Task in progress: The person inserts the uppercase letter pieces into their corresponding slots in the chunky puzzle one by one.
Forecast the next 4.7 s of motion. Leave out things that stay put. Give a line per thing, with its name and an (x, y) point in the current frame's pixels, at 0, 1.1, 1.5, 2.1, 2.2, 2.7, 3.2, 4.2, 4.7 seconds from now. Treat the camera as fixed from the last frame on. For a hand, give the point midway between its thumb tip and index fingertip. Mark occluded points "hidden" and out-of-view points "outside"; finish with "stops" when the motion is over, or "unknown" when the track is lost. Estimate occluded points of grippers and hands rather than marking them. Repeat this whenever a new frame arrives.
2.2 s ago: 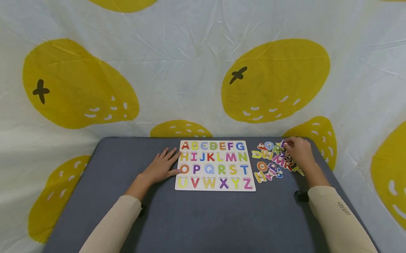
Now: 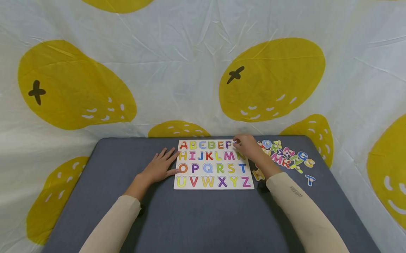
blue letter G piece: (303, 156) (302, 155) (301, 155) (301, 154) (301, 154) (284, 150) (260, 147) (237, 145) (236, 144)
right hand: (237, 144) (296, 153) (309, 156) (308, 155) (307, 154) (290, 150) (264, 147) (241, 145) (241, 145)

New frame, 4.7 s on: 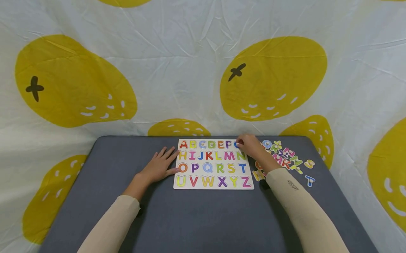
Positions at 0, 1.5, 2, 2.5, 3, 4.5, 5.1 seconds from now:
yellow-orange letter H piece: (258, 175) (258, 175) (258, 175) (256, 169) (239, 165) (182, 153) (181, 154)
right hand: (241, 145) (266, 165) (262, 176) (261, 171) (244, 165) (186, 155) (186, 154)

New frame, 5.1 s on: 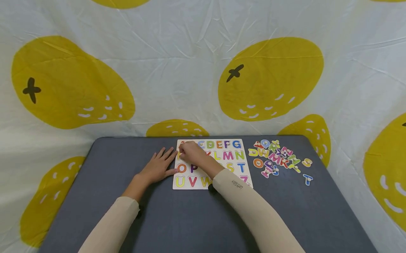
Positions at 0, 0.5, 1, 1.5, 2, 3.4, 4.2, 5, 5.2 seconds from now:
pink letter I piece: (266, 172) (266, 172) (266, 172) (266, 172) (266, 173) (237, 163) (201, 156) (191, 155) (191, 155)
right hand: (184, 154) (201, 150) (232, 150) (262, 157) (270, 171) (239, 162) (203, 156) (193, 156) (192, 156)

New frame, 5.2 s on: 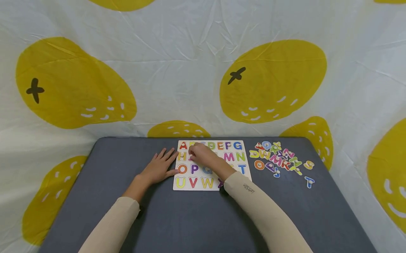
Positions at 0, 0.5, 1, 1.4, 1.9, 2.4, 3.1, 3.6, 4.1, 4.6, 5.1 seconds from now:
blue letter J piece: (277, 174) (277, 174) (277, 174) (277, 174) (277, 174) (277, 173) (257, 166) (228, 163) (205, 157) stops
right hand: (193, 157) (203, 154) (230, 157) (255, 163) (278, 166) (282, 173) (262, 166) (232, 163) (209, 158) stops

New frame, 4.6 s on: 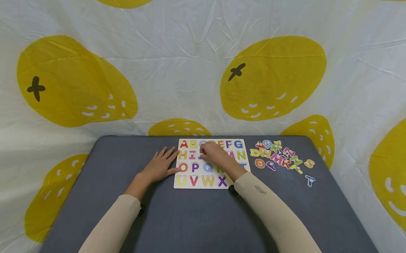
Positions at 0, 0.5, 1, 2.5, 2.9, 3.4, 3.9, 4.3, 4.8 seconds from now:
red letter K piece: (286, 163) (286, 163) (286, 163) (285, 162) (284, 161) (260, 157) (232, 154) (218, 153) (209, 154)
right hand: (205, 156) (207, 156) (227, 156) (289, 163) (288, 162) (263, 159) (236, 155) (221, 154) (211, 155)

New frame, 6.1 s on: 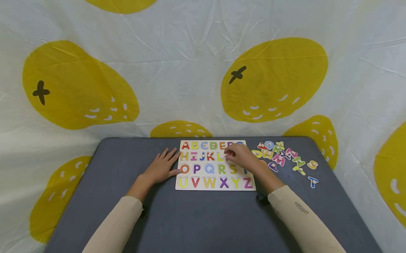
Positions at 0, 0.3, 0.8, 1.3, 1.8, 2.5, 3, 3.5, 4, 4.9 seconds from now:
yellow letter L piece: (299, 169) (299, 169) (299, 169) (299, 169) (297, 168) (284, 164) (262, 161) (243, 158) (228, 156) (219, 155)
right hand: (229, 156) (241, 160) (271, 165) (298, 168) (304, 171) (290, 165) (269, 160) (247, 158) (231, 156) (221, 157)

